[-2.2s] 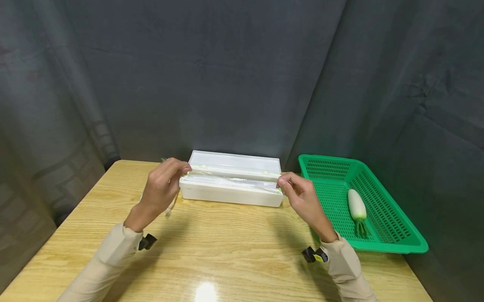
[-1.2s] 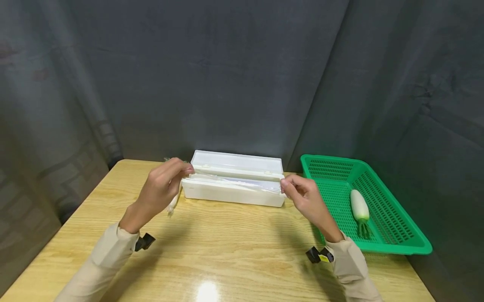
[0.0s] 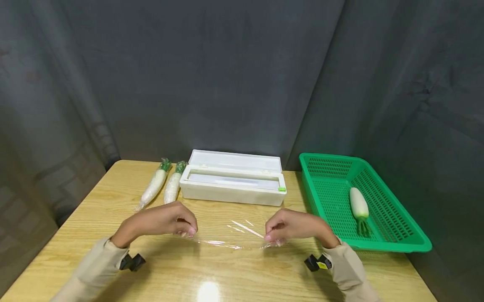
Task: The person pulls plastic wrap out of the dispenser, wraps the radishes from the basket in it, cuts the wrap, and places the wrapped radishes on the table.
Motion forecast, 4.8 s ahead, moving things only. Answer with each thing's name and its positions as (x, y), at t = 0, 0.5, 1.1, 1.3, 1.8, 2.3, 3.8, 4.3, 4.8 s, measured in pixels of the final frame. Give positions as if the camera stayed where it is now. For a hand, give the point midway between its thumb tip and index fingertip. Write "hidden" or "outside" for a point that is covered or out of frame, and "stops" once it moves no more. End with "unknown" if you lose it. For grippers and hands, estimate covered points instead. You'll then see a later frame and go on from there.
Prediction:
clear plastic wrap sheet: (231, 220) (231, 221) (231, 224) (230, 224) (231, 226) (232, 228) (243, 235) stops
left hand: (191, 238) (195, 249) (196, 251) (193, 254) (191, 252) (192, 252) (243, 212) (254, 199) (257, 194)
right hand: (274, 245) (272, 252) (271, 255) (271, 258) (272, 245) (278, 194) (280, 188) stops

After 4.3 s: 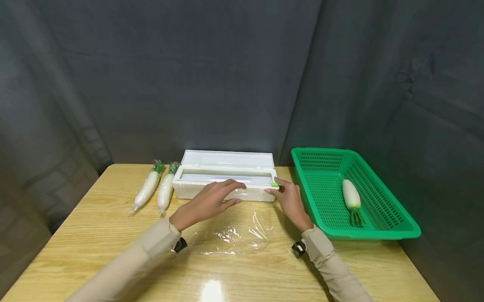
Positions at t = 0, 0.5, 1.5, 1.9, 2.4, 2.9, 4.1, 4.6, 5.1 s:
green slide cutter of the wrap dispenser: (275, 185) (275, 185) (275, 185) (275, 185) (274, 186) (274, 184) (265, 184) (261, 183) (245, 183)
left hand: (246, 195) (250, 191) (266, 188) (273, 183) (274, 187) (275, 187) (265, 186) (263, 186) (247, 184)

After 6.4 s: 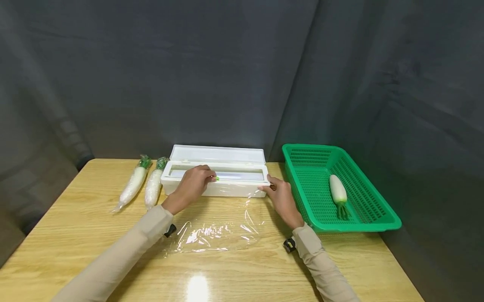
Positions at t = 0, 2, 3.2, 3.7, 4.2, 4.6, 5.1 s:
green slide cutter of the wrap dispenser: (216, 179) hidden (168, 175) stops

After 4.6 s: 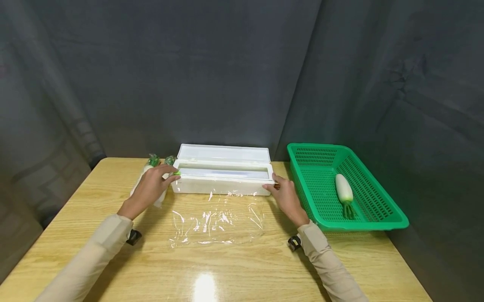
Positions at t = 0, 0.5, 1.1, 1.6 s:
right hand: (270, 180) (271, 181) (273, 179) (283, 172)

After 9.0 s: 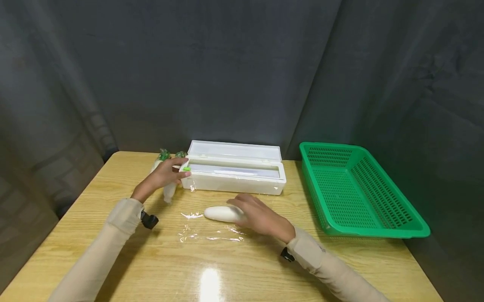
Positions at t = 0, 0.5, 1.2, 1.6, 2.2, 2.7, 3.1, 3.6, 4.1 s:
clear plastic wrap sheet: (225, 221) (225, 221) (225, 221) (225, 220) (227, 219) (227, 217) (228, 220) (229, 218) (229, 211)
white radish with green stalks: (228, 215) (229, 215) (230, 214) (230, 214) (230, 214) (230, 214) (230, 222) (230, 226) (229, 216)
left hand: (189, 166) (189, 166) (189, 167) (187, 175) (190, 241) (184, 239) (182, 246) (182, 240) (183, 219)
right hand: (234, 216) (243, 219) (261, 240) (266, 241) (270, 242) (276, 240) (282, 241) (283, 238) (273, 220)

